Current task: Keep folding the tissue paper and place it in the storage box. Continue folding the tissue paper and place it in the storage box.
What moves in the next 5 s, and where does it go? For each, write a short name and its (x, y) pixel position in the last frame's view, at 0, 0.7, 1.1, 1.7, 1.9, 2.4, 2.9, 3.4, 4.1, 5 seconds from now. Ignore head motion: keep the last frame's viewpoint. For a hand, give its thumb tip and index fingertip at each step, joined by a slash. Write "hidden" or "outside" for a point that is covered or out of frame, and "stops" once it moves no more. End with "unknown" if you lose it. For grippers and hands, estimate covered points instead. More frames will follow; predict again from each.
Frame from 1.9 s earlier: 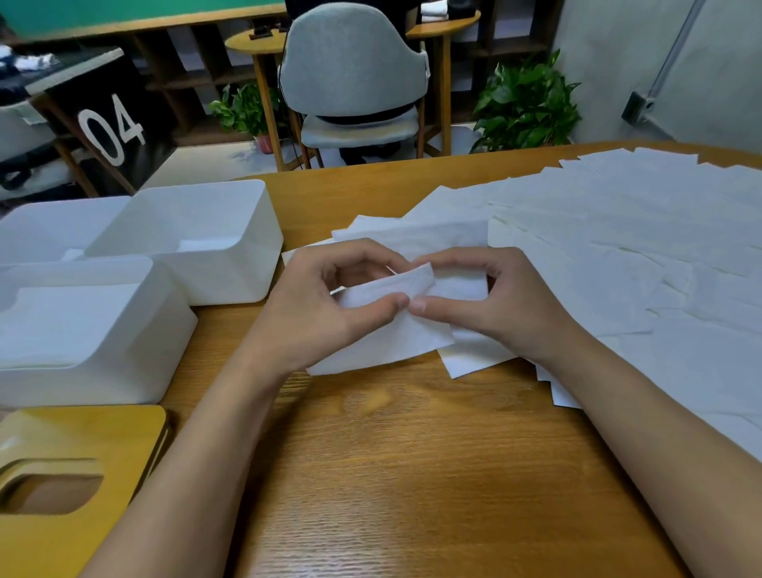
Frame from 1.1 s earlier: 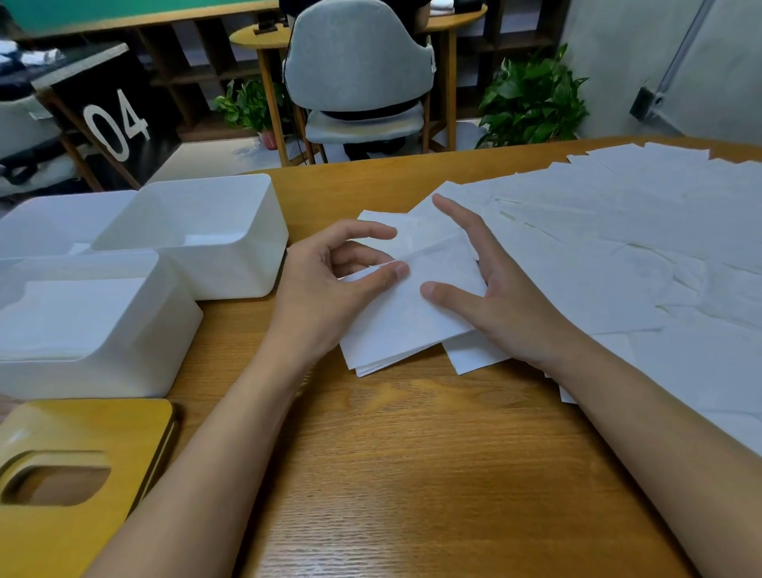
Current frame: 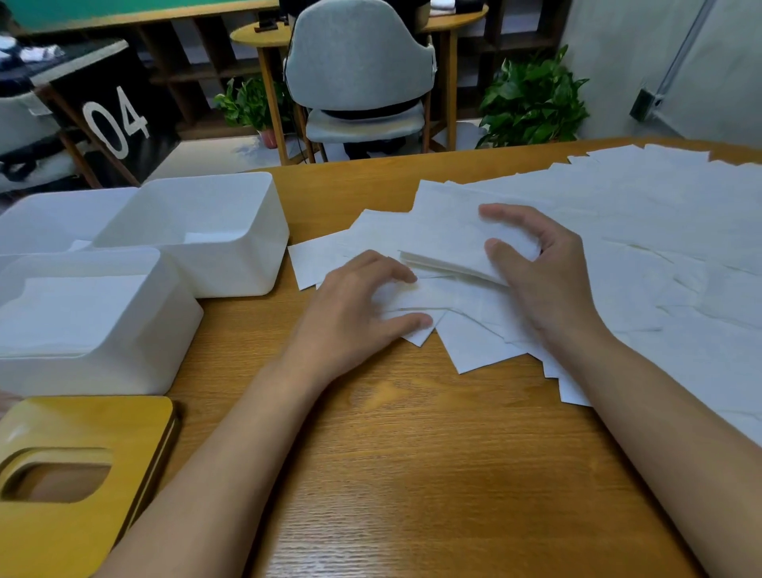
white tissue stack: (467, 231) (462, 234) (428, 267) (428, 266) (429, 263) (424, 272) (350, 298) (92, 281) (71, 305) (87, 306)
left hand: (427, 314)/(414, 282) (381, 253)/(386, 260) (368, 237)/(375, 244) (407, 262)/(386, 224) (403, 260)/(374, 215) (384, 262)/(380, 206) (312, 300)/(312, 254) (5, 286)/(1, 240) (12, 320)/(27, 283) (24, 324)/(50, 285)
right hand: (494, 243)/(481, 210) (484, 241)/(468, 213) (447, 256)/(443, 236) (445, 257)/(464, 178) (450, 254)/(469, 176) (438, 272)/(434, 207) (377, 310)/(364, 255) (126, 306)/(128, 245) (78, 328)/(98, 274) (80, 317)/(126, 267)

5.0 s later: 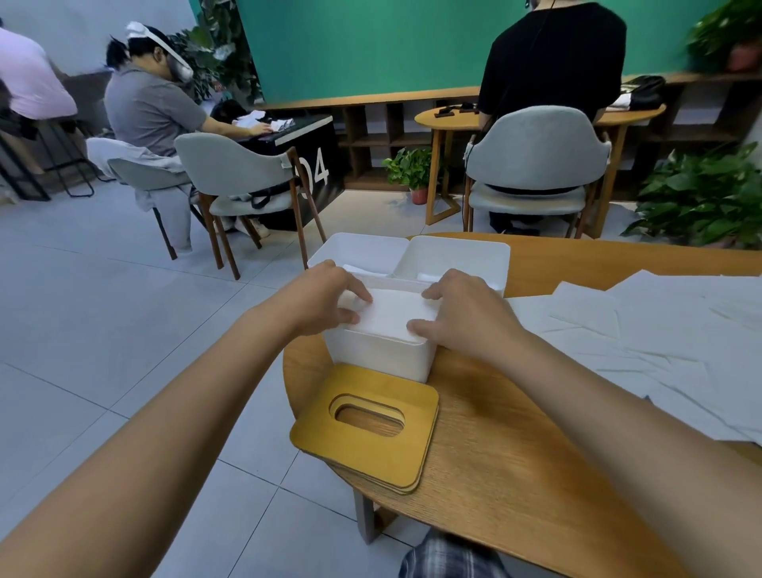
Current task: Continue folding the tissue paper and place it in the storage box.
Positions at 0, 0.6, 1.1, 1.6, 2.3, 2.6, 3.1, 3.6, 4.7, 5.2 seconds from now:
white tissue stack: hidden hidden (669, 348) (670, 345) (669, 337) (693, 336) (725, 324) (720, 312) (687, 359) (753, 326)
left hand: (359, 317)/(371, 296) (567, 337)/(570, 321) (648, 356)/(646, 328) (652, 332)/(650, 327) (642, 311)/(643, 321) (628, 315)/(631, 310) (598, 320)/(613, 317) (644, 309)/(663, 316) (672, 322)/(672, 312) (748, 442)/(735, 392)
right hand: (409, 321)/(425, 295) (611, 358)/(607, 334) (689, 371)/(688, 341) (689, 363)/(690, 339) (715, 345)/(736, 289) (722, 346)/(711, 328) (750, 341)/(737, 313) (748, 330)/(710, 319) (716, 351)/(700, 345) outside

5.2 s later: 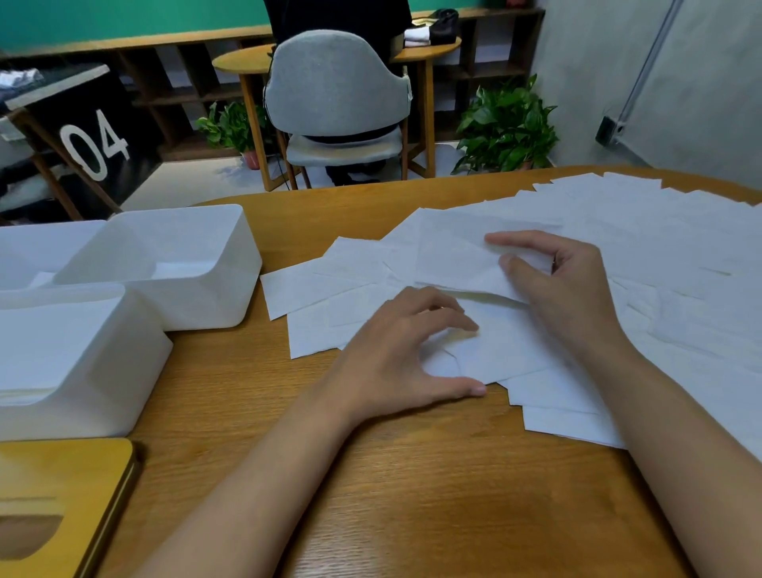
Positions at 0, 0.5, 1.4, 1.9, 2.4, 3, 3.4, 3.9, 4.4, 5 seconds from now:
white tissue stack: (482, 255) (465, 264) (470, 278) (465, 277) (440, 296) (443, 288) (450, 291) (447, 284) (433, 285) (432, 303)
left hand: (483, 387)/(473, 332) (432, 296)/(434, 309) (467, 395)/(454, 371) (428, 333)/(434, 335) (386, 269)/(393, 271) (410, 268)/(386, 241) (412, 351)/(388, 308) (403, 317)/(402, 319) (390, 276)/(380, 238) (412, 292)/(396, 245)
right hand: (507, 257)/(490, 236) (493, 242)/(467, 249) (506, 274)/(477, 278) (470, 264)/(458, 265) (451, 288)/(444, 272) (460, 281)/(463, 231) (470, 288)/(450, 269) (447, 307)/(436, 266) (466, 273)/(465, 276) (446, 293)/(461, 222)

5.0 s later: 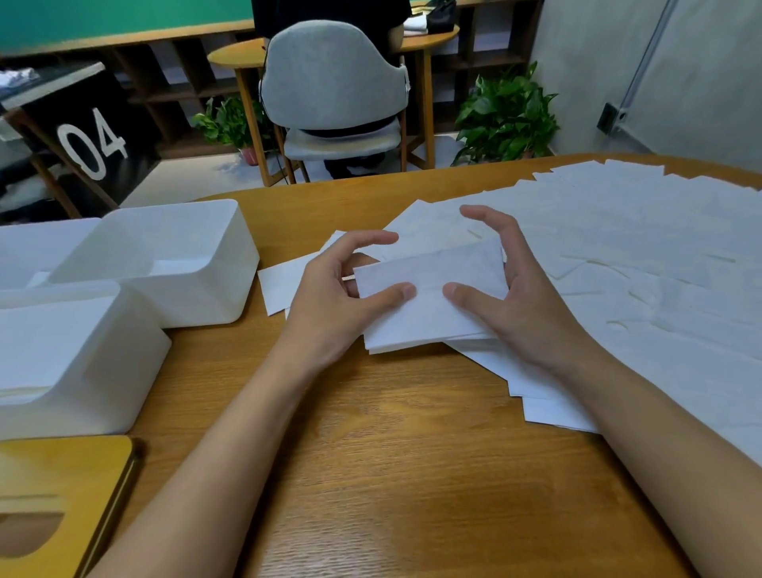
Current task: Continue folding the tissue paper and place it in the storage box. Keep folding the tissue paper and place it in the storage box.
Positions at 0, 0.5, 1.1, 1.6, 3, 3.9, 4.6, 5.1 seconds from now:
white tissue stack: (431, 296) (431, 288) (456, 273) (463, 256) (427, 288) (167, 354) (0, 340) (5, 349)
left hand: (411, 284)/(394, 237) (401, 274)/(389, 223) (330, 280)/(337, 269) (363, 272)/(373, 273) (397, 281)/(378, 217) (127, 364)/(128, 316) outside outside
right hand: (445, 285)/(460, 212) (449, 289)/(431, 273) (476, 273)/(456, 254) (452, 269)/(449, 242) (443, 292)/(462, 222) (199, 347)/(197, 292) (40, 350)/(57, 295) (18, 362)/(49, 308)

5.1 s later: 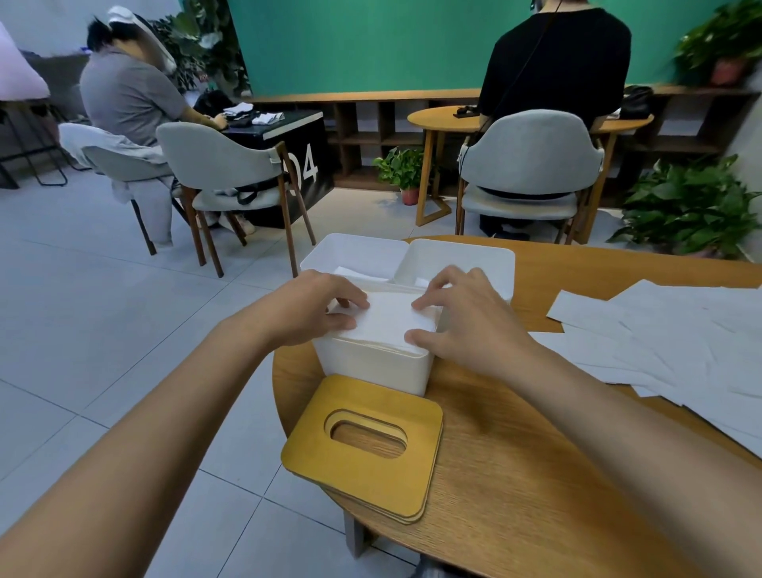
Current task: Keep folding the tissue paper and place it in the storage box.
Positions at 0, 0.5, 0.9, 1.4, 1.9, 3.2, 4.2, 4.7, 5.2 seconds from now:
white tissue stack: hidden hidden hidden hidden (756, 379) (701, 350) (719, 346) (734, 343) (709, 353)
left hand: (350, 320)/(369, 300) (351, 323)/(369, 303) (428, 297)/(441, 284) (634, 352)/(642, 340) (754, 414)/(738, 354) (645, 333)/(627, 322) (699, 432)/(702, 425) (670, 360)/(674, 358) (640, 326)/(647, 334)
right hand: (405, 331)/(412, 300) (406, 339)/(417, 306) (478, 336)/(475, 307) (695, 380)/(686, 351) (755, 400)/outside (712, 365)/(700, 345) (725, 361)/(713, 335) (755, 352)/(717, 337) (714, 365)/(711, 349)

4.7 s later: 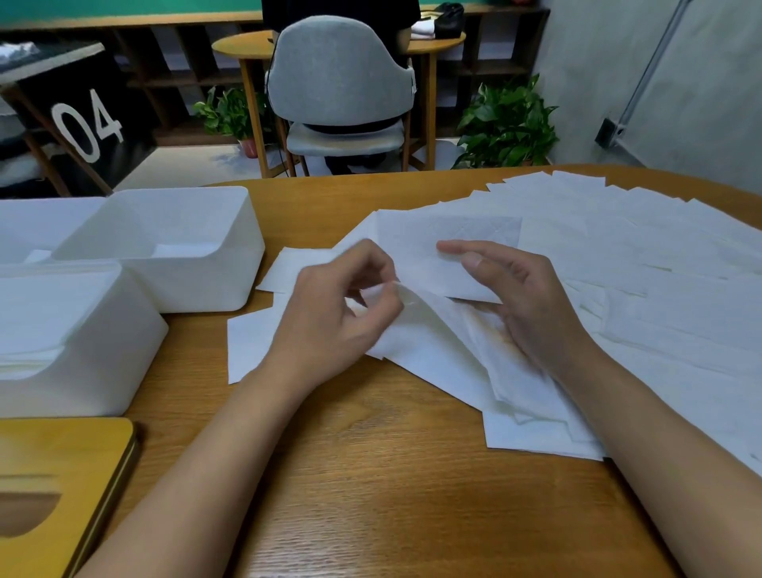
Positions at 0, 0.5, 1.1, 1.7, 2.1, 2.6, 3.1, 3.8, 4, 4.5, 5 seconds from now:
white tissue stack: (446, 255) (426, 272) (414, 282) (450, 268) (463, 261) (457, 261) (416, 321) (426, 301) (427, 301) (452, 265) (441, 264)
left hand: (390, 290)/(392, 287) (366, 255)/(372, 263) (389, 266)/(374, 246) (413, 303)/(409, 256) (458, 368)/(488, 357) (430, 299)/(442, 298) (411, 293)/(408, 256) (403, 271)/(402, 249) (403, 280)/(398, 249) (442, 381)/(447, 356) (405, 289)/(409, 293)
right hand: (462, 261)/(440, 251) (436, 284)/(430, 266) (423, 290)/(455, 199) (477, 273)/(455, 256) (487, 267)/(465, 245) (478, 249)/(456, 250) (431, 304)/(418, 274) (445, 287)/(450, 226) (441, 301)/(422, 285) (478, 280)/(448, 246) (482, 242)/(434, 259)

